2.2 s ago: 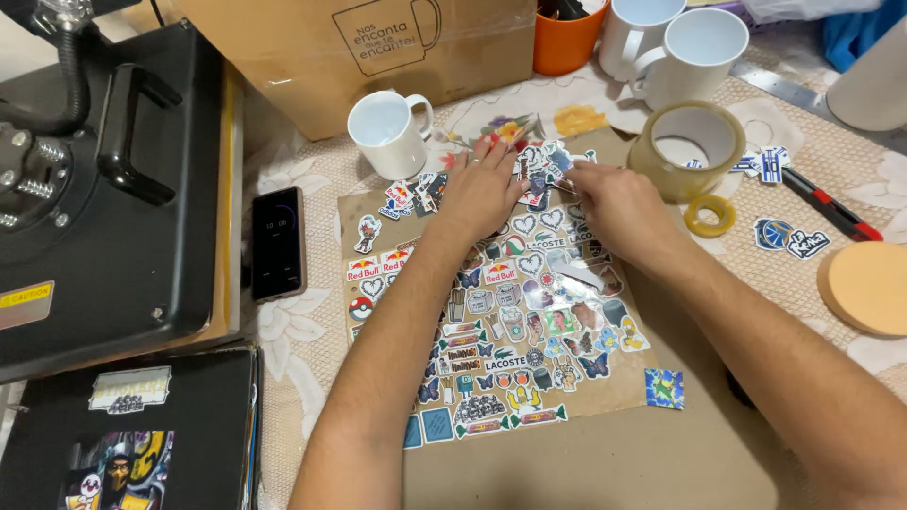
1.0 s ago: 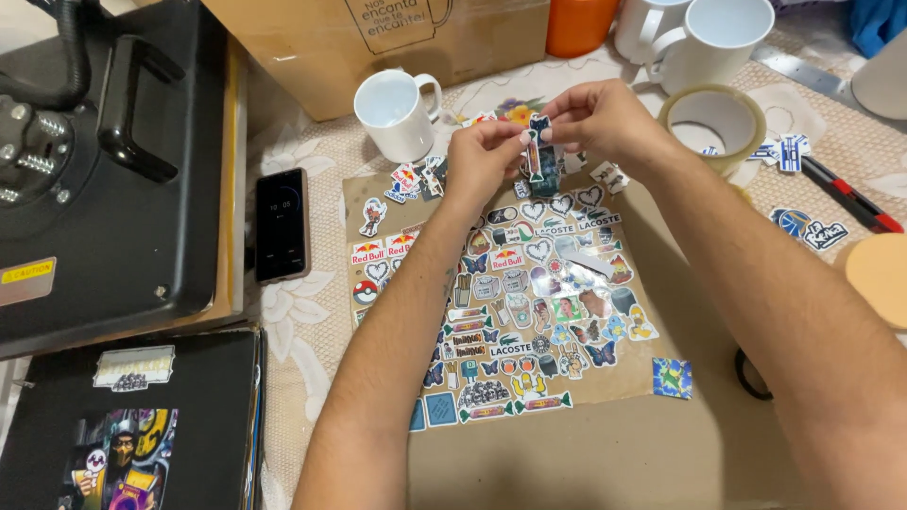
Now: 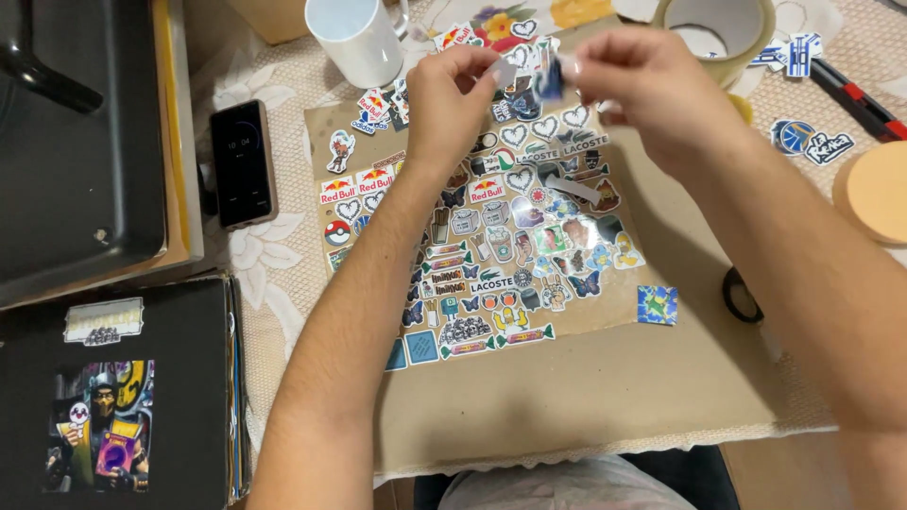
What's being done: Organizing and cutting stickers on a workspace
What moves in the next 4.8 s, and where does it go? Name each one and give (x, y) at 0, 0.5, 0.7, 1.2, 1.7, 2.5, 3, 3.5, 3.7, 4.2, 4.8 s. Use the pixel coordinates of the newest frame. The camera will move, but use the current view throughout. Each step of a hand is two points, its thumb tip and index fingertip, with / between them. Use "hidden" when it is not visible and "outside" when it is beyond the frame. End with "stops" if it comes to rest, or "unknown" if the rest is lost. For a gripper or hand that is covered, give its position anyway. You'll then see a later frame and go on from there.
blue cat sticker: (551, 79) (576, 320) stops
small piece of clear tape: hidden hidden hidden hidden hidden outside (399, 23) outside outside outside outside
left hand: (495, 73)/(503, 65) (450, 246)/(457, 226) (432, 285)/(444, 268) (452, 292)/(464, 279) (469, 275)/(479, 263) (408, 262)/(409, 255) (406, 272)/(407, 266) (412, 273)/(411, 267) (411, 269)/(412, 266) (409, 262)/(413, 254) (383, 80)/(271, 27)
right hand: (563, 70)/(575, 75) (591, 319)/(582, 303) (589, 313)/(579, 287) (593, 312)/(580, 269) (591, 271)/(590, 215) outside (408, 10)/(409, 18) outside outside outside outside

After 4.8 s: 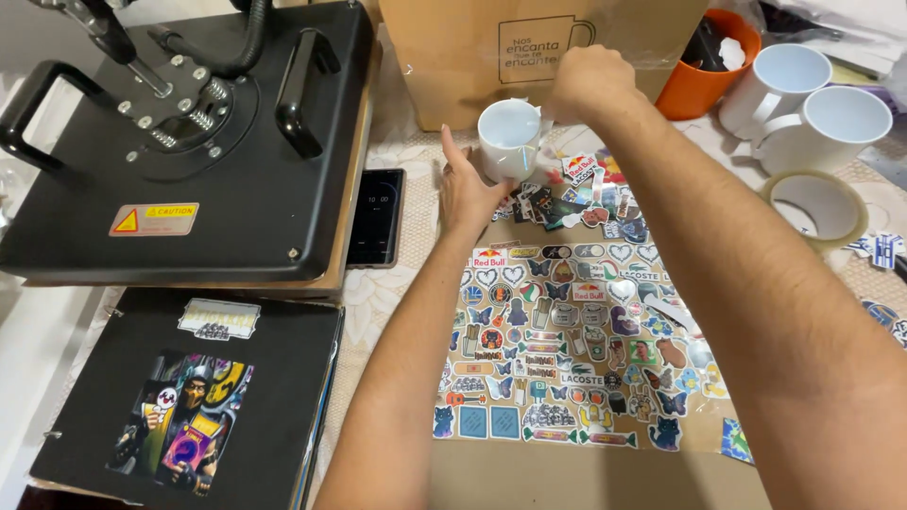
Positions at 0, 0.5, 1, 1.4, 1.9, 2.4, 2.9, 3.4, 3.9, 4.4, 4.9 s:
small piece of clear tape: (539, 116) (534, 119) (549, 150) (636, 393) (628, 448) (618, 446) (620, 436) (614, 433) (619, 406) (613, 404) (612, 404)
left hand: (515, 185)/(441, 128) (529, 183)/(449, 119) (520, 200)/(436, 117) (603, 401)/(594, 375) (606, 444)/(609, 457) (593, 450)/(599, 453) (600, 446)/(608, 464) (597, 439)/(606, 459) (594, 412)/(596, 399) (585, 406)/(588, 365) (586, 403)/(599, 399)
right hand: (544, 113)/(574, 85) (541, 115)/(569, 94) (554, 149)/(579, 162) (676, 392)/(681, 401) (647, 446)/(654, 453) (642, 442)/(652, 451) (637, 408)/(611, 401) (628, 427)/(609, 411) (642, 412)/(636, 407) (638, 417)/(641, 410) (668, 409)/(641, 404)

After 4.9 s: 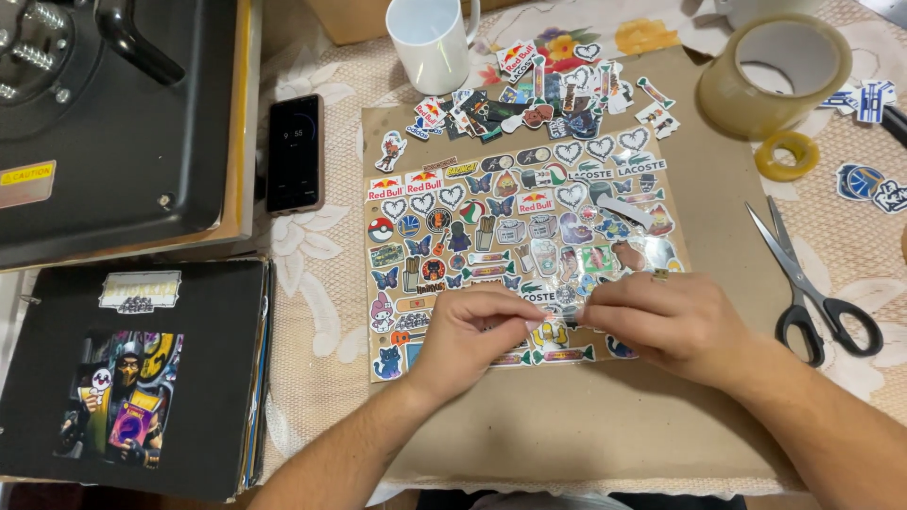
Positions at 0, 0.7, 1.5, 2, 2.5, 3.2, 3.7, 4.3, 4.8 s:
black-handled scissors: (805, 286) (805, 286) (805, 286) (805, 286) (807, 283) (803, 374) (670, 406) (661, 386) (644, 382)
small piece of clear tape: (558, 317) (565, 316) (557, 296) (560, 296) (530, 283) (623, 364) (634, 344) (625, 337) (610, 315)
left hand: (533, 321)/(545, 314) (540, 335)/(544, 310) (538, 304)/(537, 290) (547, 301)/(547, 290) (520, 286)/(518, 272) (606, 366)/(600, 348) (619, 345)/(610, 331) (580, 328)/(598, 323) (610, 335)/(600, 316)
right hand: (618, 314)/(589, 313) (594, 326)/(592, 310) (583, 290)/(578, 291) (581, 294)/(578, 284) (793, 359)/(813, 309) (745, 420)/(755, 364) (611, 446)/(637, 414) (606, 416)/(639, 406) (634, 379)/(638, 374)

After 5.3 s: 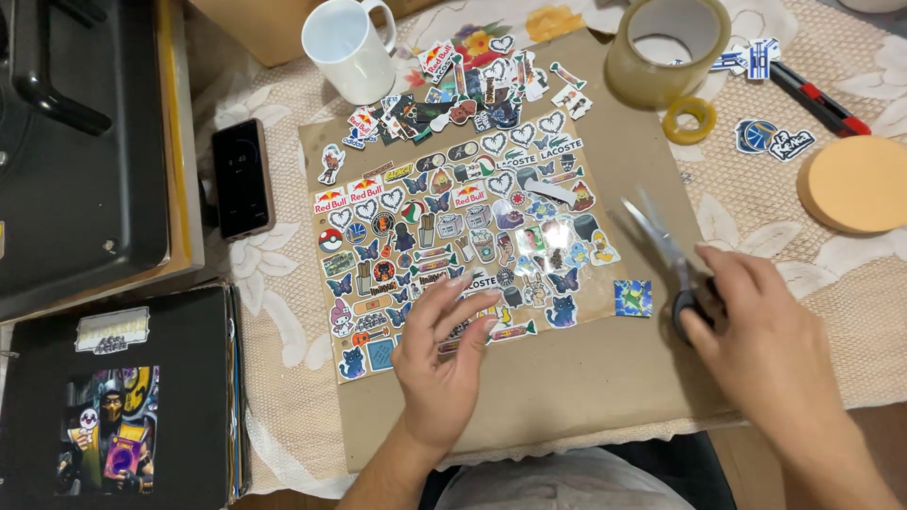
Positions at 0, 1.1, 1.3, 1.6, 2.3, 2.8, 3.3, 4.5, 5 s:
black-handled scissors: (677, 269) (695, 256) (695, 256) (695, 256) (695, 256) (695, 256) (695, 256) (700, 274) (629, 300)
blue cat sticker: (561, 312) (558, 323) (554, 340) (556, 363) (574, 316) (611, 299) (594, 280) stops
small piece of clear tape: (499, 305) hidden hidden hidden hidden hidden hidden (501, 261) (527, 307)
left hand: (487, 323)/(455, 287) (501, 354)/(477, 293) (504, 364)/(480, 302) (508, 374)/(545, 350) (530, 371)/(459, 278) (591, 399)/(570, 293) (561, 306)/(583, 256) (495, 267)/(496, 255) (520, 318)/(520, 300)
right hand: (688, 319)/(702, 251) (567, 331)/(575, 313) (576, 337)/(572, 346) (593, 379)/(570, 365) (600, 316)/(592, 315) (626, 308)/(622, 280) (607, 285)/(612, 240) (745, 321)/(737, 268) (626, 347)/(632, 292)

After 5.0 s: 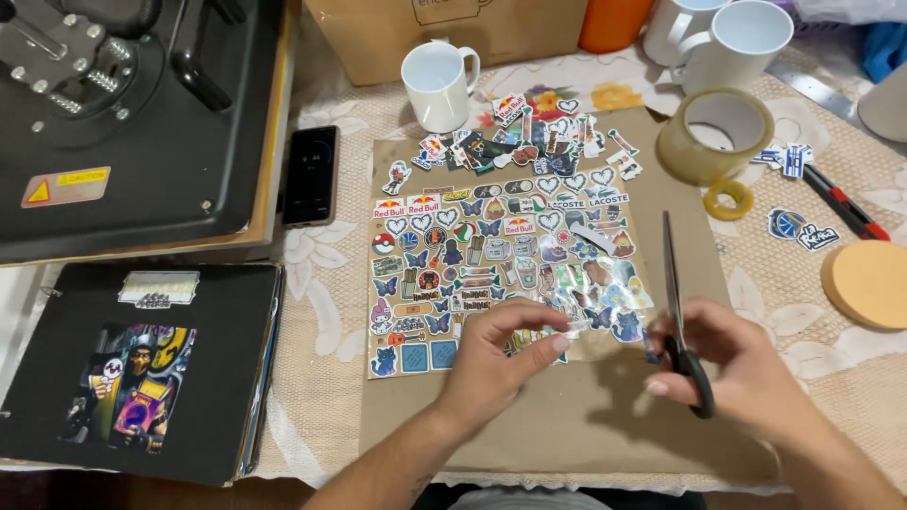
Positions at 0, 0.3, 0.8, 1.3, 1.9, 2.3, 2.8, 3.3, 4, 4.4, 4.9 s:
black-handled scissors: (679, 333) (640, 280) (628, 289) (633, 288) (562, 330) (566, 326) (570, 327) (562, 320) (638, 257) (674, 250) (674, 250)
small piece of clear tape: (574, 330) (566, 299) (573, 315) (574, 312) (536, 293) (541, 295) (544, 299) (539, 283) (520, 284) (475, 263) (474, 252)
left hand: (566, 340)/(568, 324) (553, 305)/(553, 291) (561, 316)/(564, 310) (561, 317)/(560, 304) (526, 294)/(530, 291) (530, 297)/(534, 293) (533, 302)/(535, 297) (539, 299)/(527, 282) (511, 289)/(498, 280) (477, 268)/(448, 238) (471, 270)/(444, 237)
right hand: (652, 389)/(662, 340) (584, 308)/(607, 291) (584, 323)/(602, 317) (589, 322)/(607, 318) (544, 387)/(575, 358) (545, 378)/(576, 358) (545, 377)/(586, 361) (553, 346)/(587, 338) (648, 297)/(647, 259) (620, 238)/(616, 233) (530, 169)/(530, 154)

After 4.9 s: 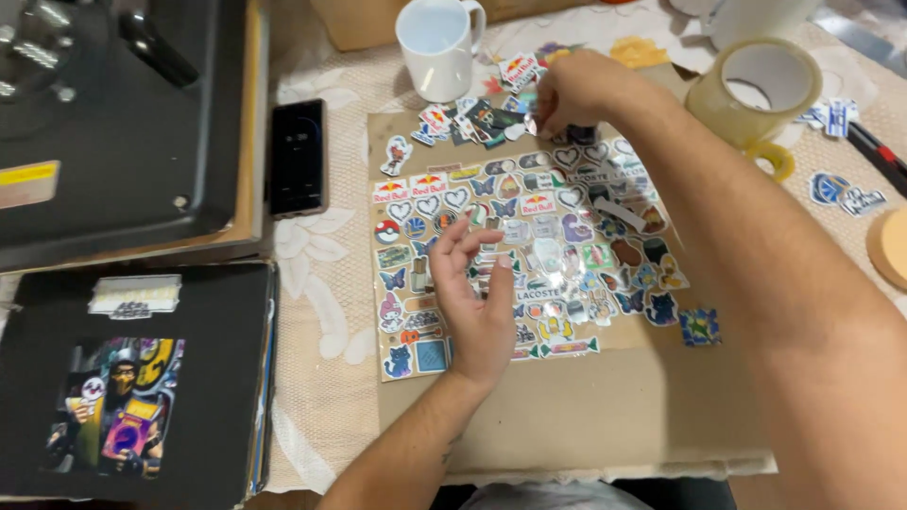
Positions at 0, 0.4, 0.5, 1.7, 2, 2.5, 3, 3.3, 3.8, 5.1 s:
small piece of clear tape: (503, 239) (505, 235) (504, 236) (568, 262) (570, 263) (602, 286) (612, 324) (615, 328) hidden hidden
small reddish-brown sticker: (541, 122) (535, 119) (539, 116) (643, 337) (637, 332) (650, 314) (631, 323) (630, 325) (627, 333) (653, 323)
left hand: (500, 261)/(467, 224) (501, 259)/(462, 220) (502, 258)/(463, 220) (567, 292)/(532, 223) (567, 293)/(535, 224) (574, 303)/(554, 237) (595, 331)/(602, 324) (593, 332)/(608, 328) (587, 325)/(586, 299) (612, 347)/(651, 310)
right hand: (545, 139)/(544, 122) (533, 120)/(535, 112) (537, 113)/(535, 117) (642, 333)/(656, 307) (638, 326)/(646, 285) (664, 325)/(655, 313) (674, 391)/(680, 378) (659, 386)/(666, 376) (635, 346)/(640, 348) (636, 319)/(633, 292)

